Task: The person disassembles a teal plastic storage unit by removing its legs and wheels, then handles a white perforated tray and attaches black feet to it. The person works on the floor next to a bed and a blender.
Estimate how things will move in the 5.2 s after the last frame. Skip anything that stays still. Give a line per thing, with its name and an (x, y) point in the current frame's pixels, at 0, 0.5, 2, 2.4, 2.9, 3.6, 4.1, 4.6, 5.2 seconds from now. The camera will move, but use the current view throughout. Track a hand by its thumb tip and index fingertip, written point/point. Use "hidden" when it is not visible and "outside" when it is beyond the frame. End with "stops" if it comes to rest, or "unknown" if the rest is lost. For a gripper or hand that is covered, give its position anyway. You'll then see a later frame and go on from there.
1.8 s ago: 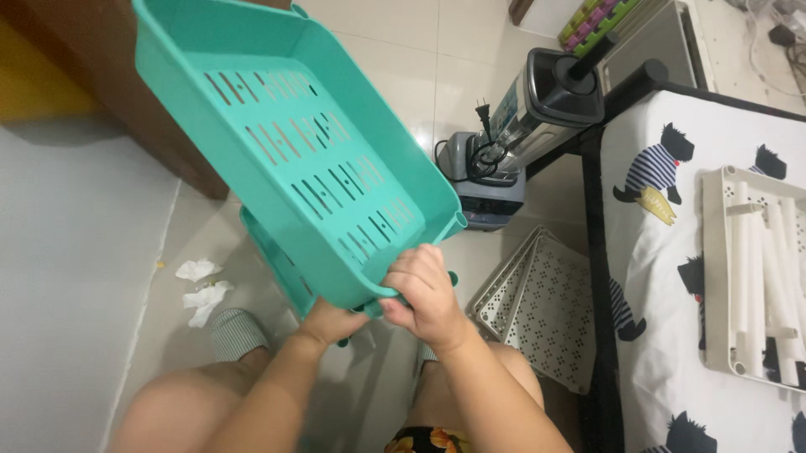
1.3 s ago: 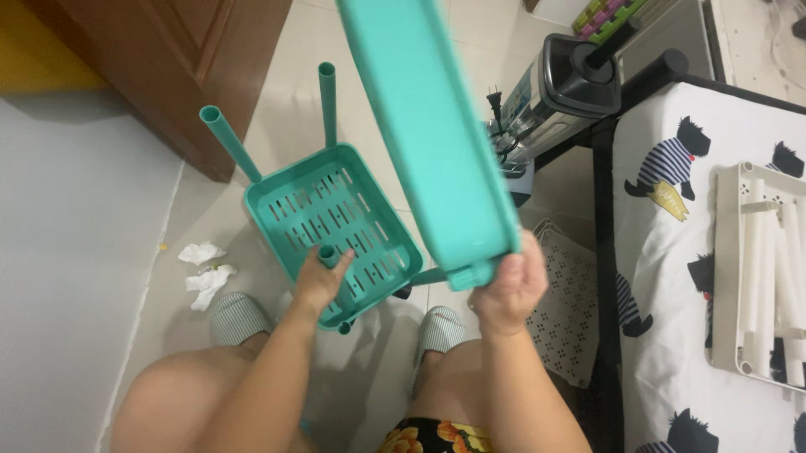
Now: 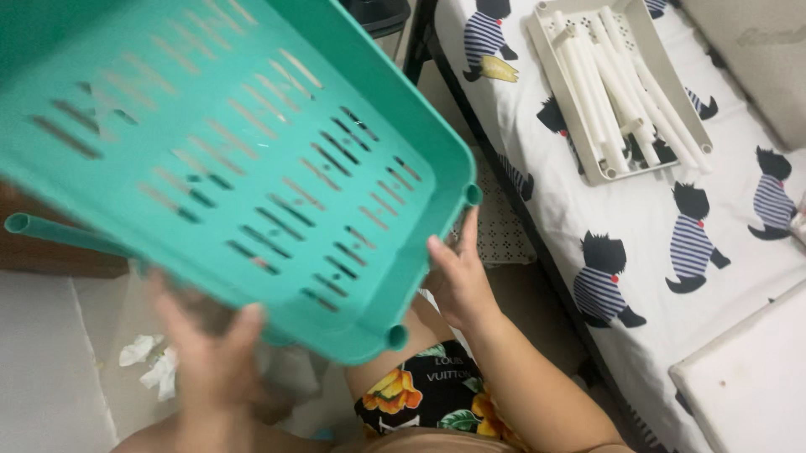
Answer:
teal slotted tray: (239, 170) (411, 206) (188, 56) (194, 94) (178, 98) stops
teal slotted cart base tray: (245, 252) (245, 252) (245, 252) (245, 252) (245, 252) (245, 252) (261, 254) (240, 216) (238, 223)
teal plastic pole: (345, 237) (345, 237) (345, 237) (345, 237) (345, 237) (345, 237) (317, 180) (357, 174) (308, 119)
left hand: (254, 308)/(158, 250) (256, 296)/(231, 248) (243, 315)/(219, 298) (250, 319)/(232, 304) (238, 311)/(216, 293) (178, 294)/(156, 280) (199, 302)/(160, 312) (209, 279)/(204, 274) (174, 291)/(163, 271)
right hand: (434, 243)/(467, 195) (518, 283)/(529, 248) (267, 107)/(281, 104) (270, 131)/(281, 123) (256, 133)/(262, 125) (352, 247)/(336, 215) (292, 184)/(304, 189) (339, 152)/(345, 153) (303, 185)/(316, 187)

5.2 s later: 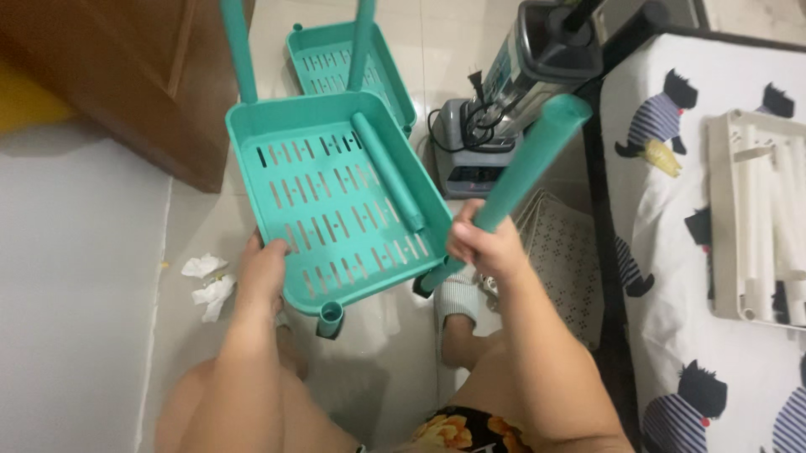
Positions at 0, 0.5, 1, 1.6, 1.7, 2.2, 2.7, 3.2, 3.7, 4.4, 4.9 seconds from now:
teal slotted cart base tray: (340, 199) (345, 222) (353, 232) (316, 241) (324, 244) (334, 231) (347, 205) (349, 229) (374, 253) (384, 286) (377, 277)
teal plastic pole: (388, 171) (388, 171) (365, 195) (405, 166) (389, 141) (375, 72) stops
teal plastic pole: (523, 176) (411, 170) (370, 187) (387, 119) (363, 87) (345, 16) stops
teal plastic pole: (361, 45) (361, 45) (361, 45) (361, 45) (361, 45) (361, 45) (361, 45) (361, 45) (361, 45) (586, 195) (586, 180)
left hand: (286, 247)/(278, 222) (288, 266)/(276, 231) (300, 269)/(276, 237) (272, 266)/(242, 244) (275, 265)/(248, 242) (278, 261)/(252, 239) (285, 267)/(261, 226) (272, 242)/(251, 218) (302, 266)/(277, 221) (306, 277)/(301, 230) (303, 273)/(293, 224)
right hand: (462, 217)/(468, 222) (415, 227)/(424, 209) (391, 249)/(400, 210) (406, 177)/(408, 170) (394, 143)/(394, 141) (400, 159)/(403, 148) (451, 206)/(475, 167) (439, 203)/(437, 192) (481, 146)/(517, 117) (507, 180)/(518, 185) (521, 165)/(525, 177)

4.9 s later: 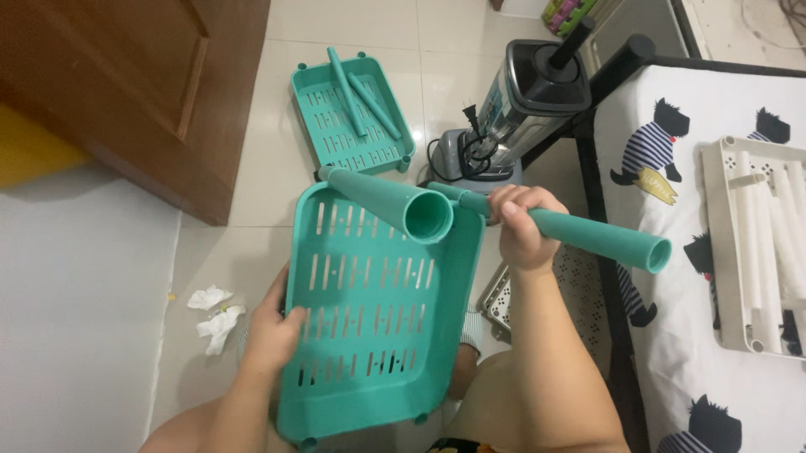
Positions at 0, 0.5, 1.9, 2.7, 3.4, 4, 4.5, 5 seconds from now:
teal slotted cart base tray: (375, 308) (366, 302) (322, 279) (323, 271) (360, 289) (385, 311) (361, 301) (303, 282)
teal plastic pole: (573, 229) (518, 204) (397, 210) (370, 176) (345, 144) stops
teal plastic pole: (390, 201) (390, 201) (390, 201) (390, 201) (390, 134) (429, 160) (480, 171) (429, 245)
left hand: (299, 312)/(289, 262) (297, 305)/(281, 262) (274, 304)/(239, 286) (282, 300)/(242, 283) (326, 297)/(287, 263) (332, 303)/(309, 258) (310, 298)/(282, 262) (276, 287)/(224, 277)
right hand: (512, 206)/(516, 216) (479, 197)/(483, 189) (397, 214)/(399, 208) (383, 166)/(384, 159) (381, 154)/(392, 122) (407, 150)/(412, 154) (454, 179)/(452, 165) (425, 246)/(427, 236)

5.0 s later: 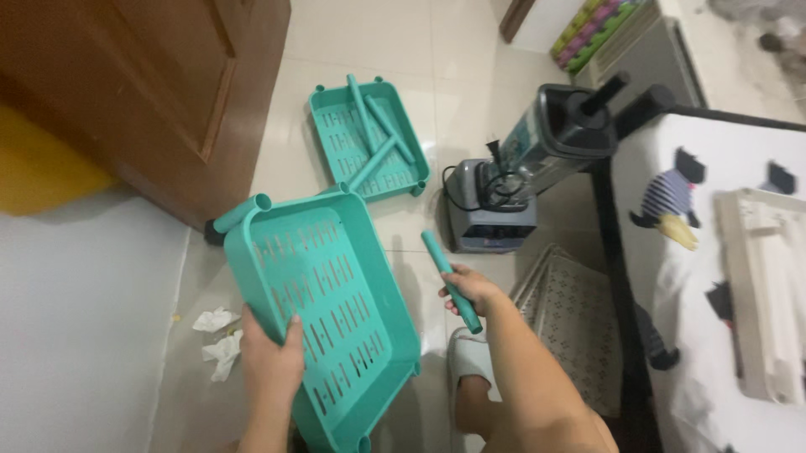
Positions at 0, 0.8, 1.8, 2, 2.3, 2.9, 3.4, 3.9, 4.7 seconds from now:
teal slotted cart base tray: (325, 315) (336, 303) (357, 257) (355, 264) (387, 264) (384, 299) (394, 291) (386, 285) (385, 287)
teal plastic pole: (452, 282) (348, 134) stops
black caster wheel with teal stem: hidden hidden hidden hidden (425, 445) (425, 445) (462, 372) (427, 328) (432, 331)
left hand: (298, 320)/(244, 305) (303, 312)/(257, 297) (282, 303)/(274, 281) (275, 301)/(269, 281) (319, 332)/(287, 282) (316, 299)/(319, 324) (370, 314)/(361, 316) (367, 310)/(359, 312) (361, 313)/(355, 314)
right hand: (444, 280)/(445, 268) (420, 238)/(419, 229) (487, 283)/(491, 271) (485, 284)/(489, 271) (493, 289)/(493, 258) (505, 281)/(501, 260) (415, 318)/(411, 337) (408, 320)/(417, 312) (414, 332)/(415, 317)

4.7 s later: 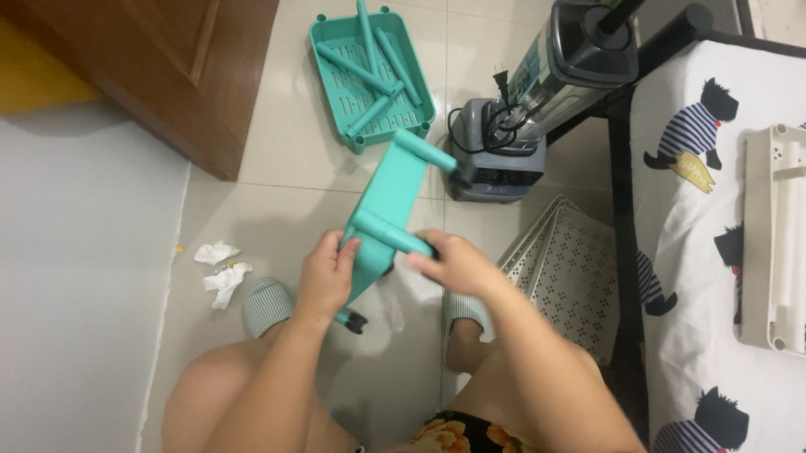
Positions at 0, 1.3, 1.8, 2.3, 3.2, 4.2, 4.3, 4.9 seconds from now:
teal slotted cart base tray: (382, 214) (307, 191) (312, 177) (377, 193) (374, 255) (357, 238) (357, 234) (349, 249)
black caster wheel with teal stem: (422, 248) (422, 207) (400, 112) stops
black caster wheel with teal stem: (455, 170) (455, 170) (455, 170) (455, 170) (444, 267) (432, 248) (422, 228) (441, 222)
left hand: (356, 238)/(351, 241) (303, 235)/(295, 229) (312, 231)/(308, 226) (368, 245)/(365, 241) (373, 233)/(367, 227) (358, 222)/(350, 215) (353, 220)/(347, 213) (326, 223)/(320, 216)
right hand: (409, 259)/(412, 247) (427, 191)/(424, 195) (410, 139)/(414, 134) (445, 153)/(467, 120) (426, 231)/(432, 237) (418, 221)/(413, 236) (410, 226)/(413, 228) (447, 199)/(447, 206)

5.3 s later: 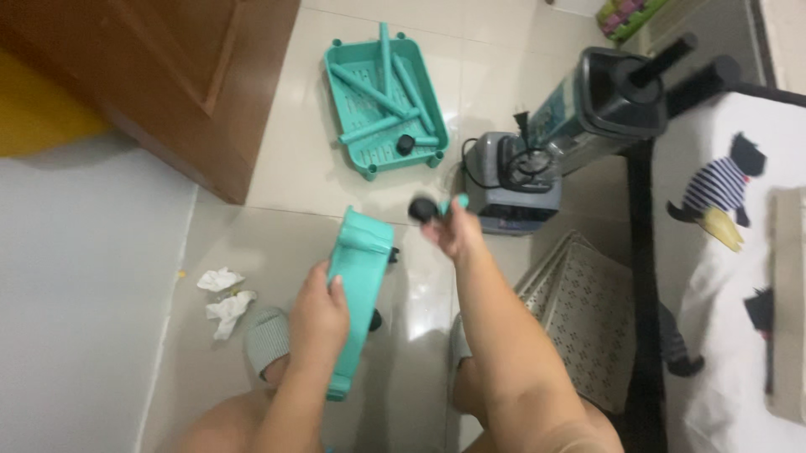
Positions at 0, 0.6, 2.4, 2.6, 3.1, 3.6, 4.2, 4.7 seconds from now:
teal slotted cart base tray: (358, 296) (361, 292) (410, 272) (404, 285) (389, 284) (392, 289) (397, 267) (396, 268)
black caster wheel with teal stem: (433, 208) (401, 80) stops
black caster wheel with teal stem: (393, 254) hidden (544, 321) (509, 305) (502, 335) (472, 278) (481, 317) (484, 281)
left hand: (337, 278)/(327, 260) (339, 273)/(333, 263) (235, 297)/(234, 266) (407, 315)/(388, 292) (395, 306)/(378, 298) (386, 291)/(370, 292) (375, 289)/(358, 286) (376, 290)/(361, 290)
right hand: (455, 199)/(443, 205) (449, 216)/(449, 204) (512, 286)/(516, 253) (488, 307)/(487, 270) (481, 291)/(464, 288) (451, 277)/(456, 245) (458, 283)/(451, 280) (457, 283)/(469, 257)

